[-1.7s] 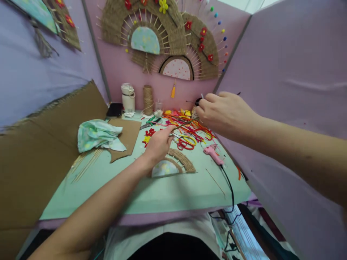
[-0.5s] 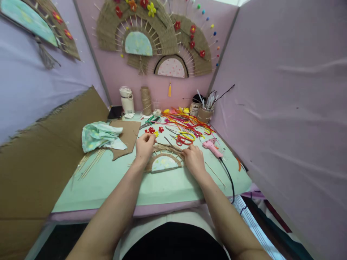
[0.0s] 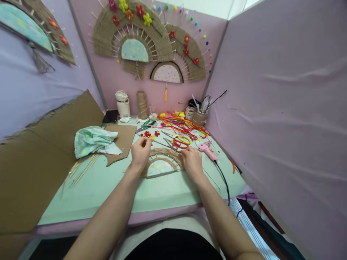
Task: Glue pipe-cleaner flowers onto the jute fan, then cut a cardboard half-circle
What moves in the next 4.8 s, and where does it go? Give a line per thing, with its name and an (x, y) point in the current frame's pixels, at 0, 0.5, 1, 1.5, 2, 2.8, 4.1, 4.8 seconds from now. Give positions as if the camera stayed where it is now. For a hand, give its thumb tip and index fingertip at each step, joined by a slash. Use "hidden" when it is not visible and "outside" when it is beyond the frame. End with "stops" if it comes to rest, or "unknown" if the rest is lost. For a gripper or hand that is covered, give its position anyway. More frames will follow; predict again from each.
long dark forked twig: (165, 145) (160, 125) (200, 105) (222, 70) (209, 86) (206, 91) hidden hidden
left hand: (151, 139)/(152, 143) (165, 142)/(167, 144) (162, 143)/(160, 136) (161, 144)/(160, 139) (161, 146)/(163, 143) (164, 148)/(166, 146) (164, 149)/(166, 148) (164, 150)/(166, 149)
right hand: (181, 153)/(179, 153) (164, 150)/(161, 153) (196, 103)/(192, 108) (217, 70)/(214, 76) (204, 90)/(206, 93) (212, 100)/(215, 98) (209, 102)/(211, 105) (211, 98)/(213, 100)

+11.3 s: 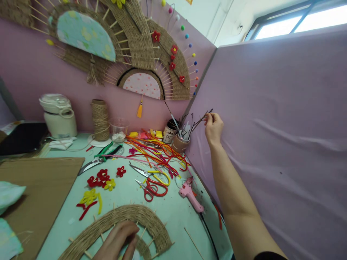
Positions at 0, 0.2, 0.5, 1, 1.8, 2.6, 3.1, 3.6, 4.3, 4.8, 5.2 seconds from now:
short brown twig: (198, 122) (191, 129) (155, 188) (120, 250) (125, 247) (128, 242) (132, 220) (136, 224) (136, 229) (141, 235) (144, 235)
right hand: (209, 114)/(205, 116) (199, 117)/(195, 122) (155, 160)/(155, 166) (129, 234)/(129, 227) (135, 243)/(129, 242) (140, 238)/(134, 238) (157, 220)/(152, 218) (156, 218)/(152, 221) (158, 229)/(154, 229) (167, 231)/(162, 227) (176, 235)/(171, 232)

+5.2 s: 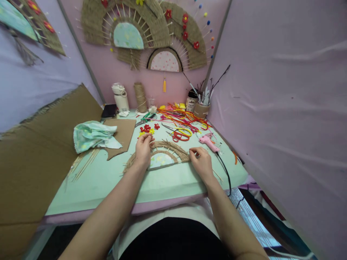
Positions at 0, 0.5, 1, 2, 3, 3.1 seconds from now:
short brown twig: (171, 146) (168, 145) (166, 143) (166, 144) (161, 143) (160, 143)
right hand: (191, 151)/(189, 151) (183, 150)/(182, 152) (183, 145)/(181, 147) (184, 142)/(181, 144) (169, 135)/(168, 136) (169, 135)/(168, 137)

